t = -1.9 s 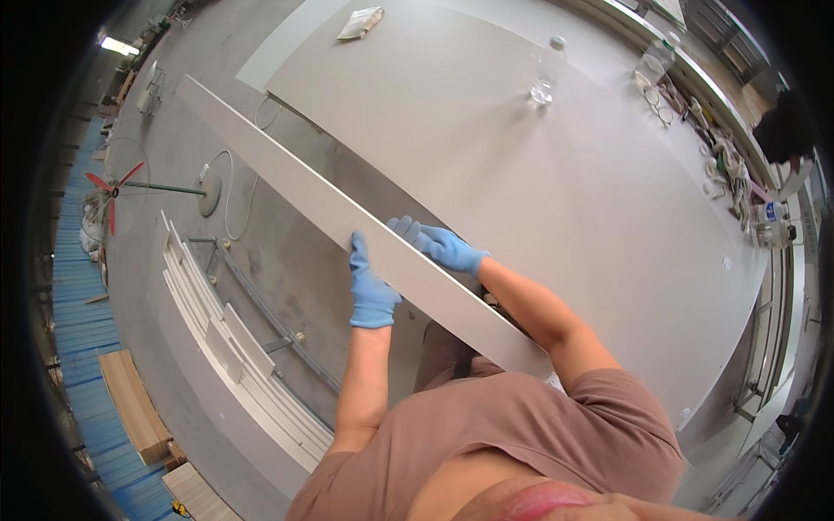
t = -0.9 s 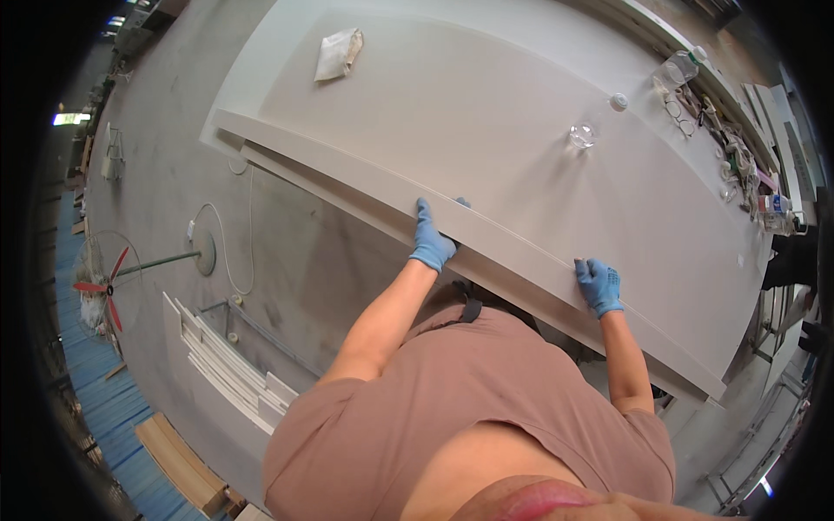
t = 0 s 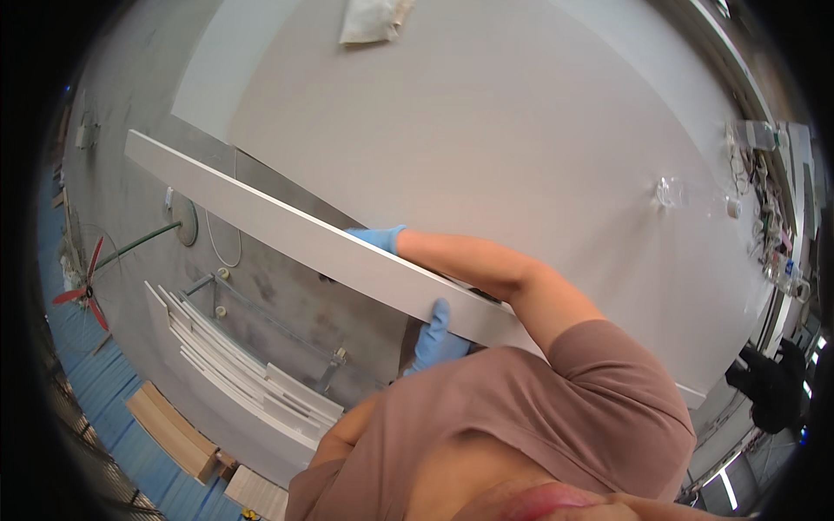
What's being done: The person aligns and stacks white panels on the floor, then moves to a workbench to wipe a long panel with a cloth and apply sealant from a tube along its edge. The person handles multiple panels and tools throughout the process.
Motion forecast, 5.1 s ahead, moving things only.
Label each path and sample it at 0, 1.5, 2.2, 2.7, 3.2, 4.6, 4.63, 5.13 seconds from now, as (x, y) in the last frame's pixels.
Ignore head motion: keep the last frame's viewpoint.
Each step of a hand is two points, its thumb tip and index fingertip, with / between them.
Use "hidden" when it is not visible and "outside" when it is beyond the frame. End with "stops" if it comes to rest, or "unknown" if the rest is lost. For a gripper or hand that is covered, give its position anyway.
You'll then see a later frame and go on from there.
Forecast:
long narrow white panel: (378, 274) (426, 200) (460, 215) (499, 241) (509, 251) (623, 333) stops
white wiping cloth: (374, 18) (566, 118) (598, 266) (570, 261) (631, 308) (700, 377) (698, 375) (683, 351)
left hand: (453, 304)/(479, 298) (480, 255)/(479, 278) (536, 211)/(540, 189) (532, 205)/(534, 187) (526, 203)/(528, 186) (631, 322)/(644, 298) stops
right hand: (341, 262)/(332, 247) (581, 146)/(595, 130) (574, 277)/(591, 267) (529, 279)/(569, 262) (608, 316)/(626, 309) (687, 368)/(697, 371) (690, 371)/(699, 374) (665, 353)/(681, 345)

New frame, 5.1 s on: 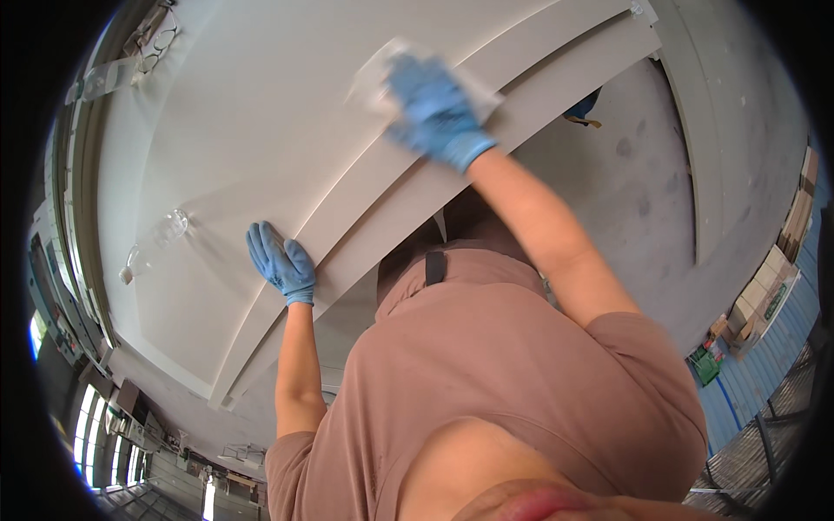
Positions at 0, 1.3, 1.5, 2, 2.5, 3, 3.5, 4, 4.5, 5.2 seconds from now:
long narrow white panel: (310, 242) (309, 250) (312, 248) (317, 243) (316, 242) (296, 260) (281, 284) (244, 347) (244, 335) (220, 397)
white wiping cloth: (397, 81) outside outside (488, 16) (486, 15) (328, 168) (249, 310) (232, 340) (227, 366) (214, 391)
left hand: (289, 239)/(264, 224) (285, 247)/(260, 234) (283, 247)/(260, 233) (288, 240)/(264, 225) (289, 237)/(265, 222) (276, 252)/(251, 237) (234, 334)/(222, 341) (228, 350)/(222, 345) (223, 395)/(223, 387) (213, 405)/(212, 390)
right hand: (391, 125)/(390, 80) (540, 3)/outside outside (464, 41)/(479, 1) (479, 38)/outside (333, 207)/(333, 157) (280, 330)/(251, 310) (256, 343)/(230, 341) (245, 374)/(221, 362) (228, 394)/(210, 392)

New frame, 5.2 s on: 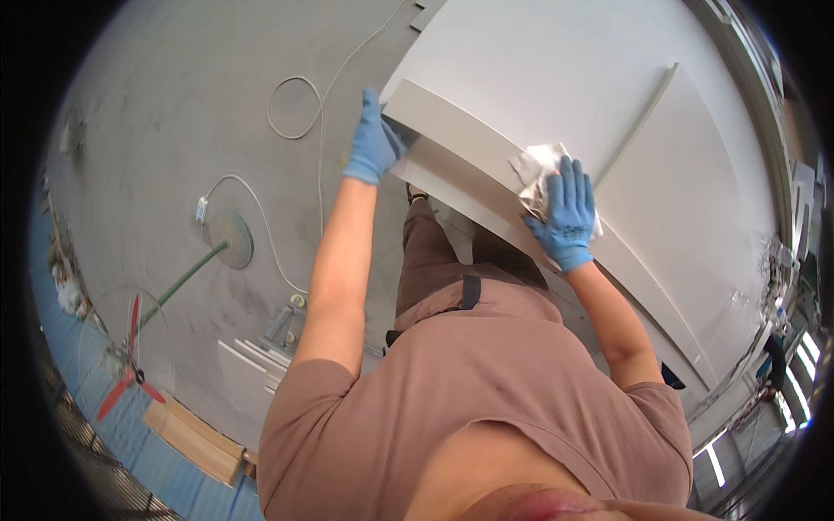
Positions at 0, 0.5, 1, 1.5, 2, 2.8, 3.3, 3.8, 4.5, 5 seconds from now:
long narrow white panel: (610, 254) (603, 240) (597, 232) (609, 237) (626, 265) (629, 288) (628, 299) (598, 277) stops
white wiping cloth: (547, 178) (391, 96) (383, 95) (486, 136) (340, 75) (600, 295) (648, 312) (561, 235) (610, 269) (473, 196)
left hand: (360, 84)/(403, 87) (337, 87)/(401, 95) (346, 102)/(394, 98) (328, 95)/(402, 93) (379, 130)/(370, 103) (362, 130)/(414, 111) (370, 148)/(373, 146) (374, 121)/(390, 135) stops
right hand: (522, 210)/(550, 168) (388, 117)/(383, 83) (404, 119)/(417, 75) (466, 146)/(493, 127) (343, 76)/(338, 68) (608, 309)/(610, 294) (645, 318)/(659, 314) (535, 231)/(569, 228) (604, 263)/(627, 265) (467, 215)/(491, 188)

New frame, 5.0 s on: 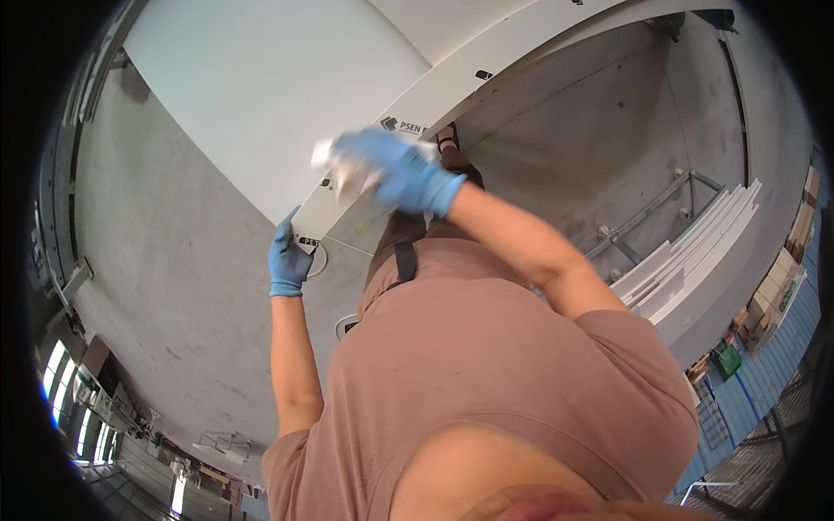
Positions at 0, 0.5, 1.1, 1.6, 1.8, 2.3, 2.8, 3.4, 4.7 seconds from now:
long narrow white panel: (528, 30) (522, 36) (516, 40) (513, 39) (514, 39) (521, 34) (465, 62) (445, 66) (562, 5)
white wiping cloth: (349, 167) (521, 28) (520, 33) (517, 38) (518, 39) (364, 108) (330, 213) (312, 210) outside
left hand: (284, 220)/(300, 207) (453, 113)/(470, 73) (411, 92)/(418, 87) (434, 122)/(439, 115) (383, 123)/(392, 120) (272, 255)/(305, 225) (261, 270)/(306, 218) (267, 262)/(310, 217) (413, 64)/(381, 52)
right hand: (372, 174)/(344, 148) (516, 5)/outside (519, 5)/outside (520, 4)/outside (520, 3)/outside (375, 123)/(363, 86) (354, 215)/(321, 206) (335, 216)/(307, 199) outside

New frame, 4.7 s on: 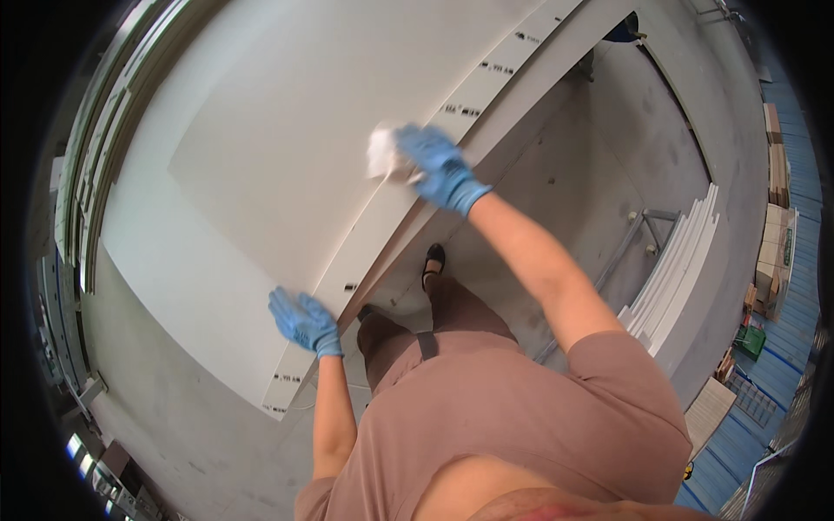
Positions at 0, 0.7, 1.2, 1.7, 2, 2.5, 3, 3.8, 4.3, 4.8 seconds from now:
long narrow white panel: (420, 163) (454, 147) (498, 56) (504, 59) outside outside outside outside outside outside
white wiping cloth: (390, 152) (540, 0) (526, 3) outside outside outside outside outside outside outside
left hand: (303, 295)/(279, 288) (291, 312)/(272, 325) (480, 39)/(452, 32) (473, 43)/(448, 38) outside outside outside outside outside outside
right hand: (408, 171)/(397, 143) (536, 15)/outside (536, 20)/outside outside outside outside outside outside outside outside

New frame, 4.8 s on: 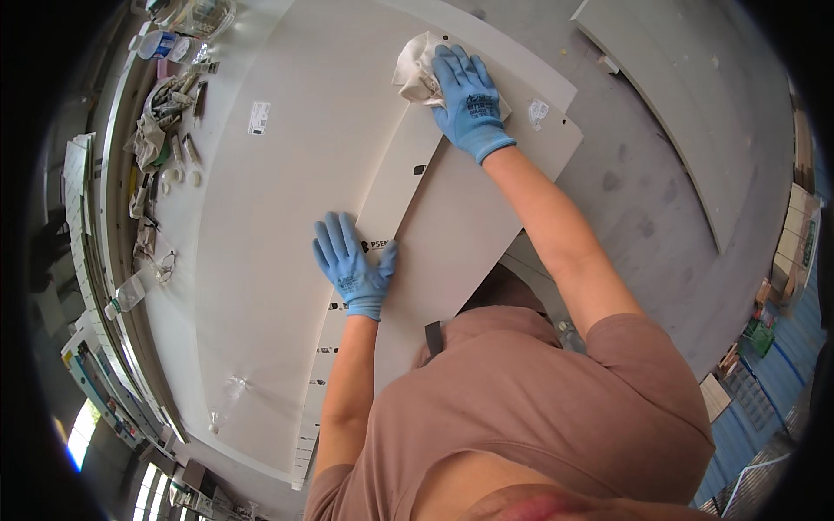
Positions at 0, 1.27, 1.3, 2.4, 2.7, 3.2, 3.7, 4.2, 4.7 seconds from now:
long narrow white panel: (322, 378) (319, 378) (319, 379) (320, 376) (320, 379) (314, 383) (321, 395) (328, 382) (323, 383)
white wiping cloth: (422, 70) (414, 68) (419, 69) (411, 67) (430, 63) (437, 212) (593, 35) (460, 111) (418, 115)
left hand: (394, 241)/(342, 216) (395, 241)/(343, 217) (395, 241)/(343, 217) (395, 243)/(342, 217) (396, 243)/(343, 219) (373, 254)/(322, 221) (378, 265)/(325, 232) (384, 262)/(332, 229) (405, 262)/(346, 229)
right hand: (438, 99)/(438, 61) (433, 92)/(428, 56) (436, 94)/(430, 58) (417, 92)/(415, 52) (445, 83)/(442, 50) (444, 218)/(430, 182) (582, 35)/(582, 33) (448, 118)/(460, 78) (407, 186)/(375, 186)

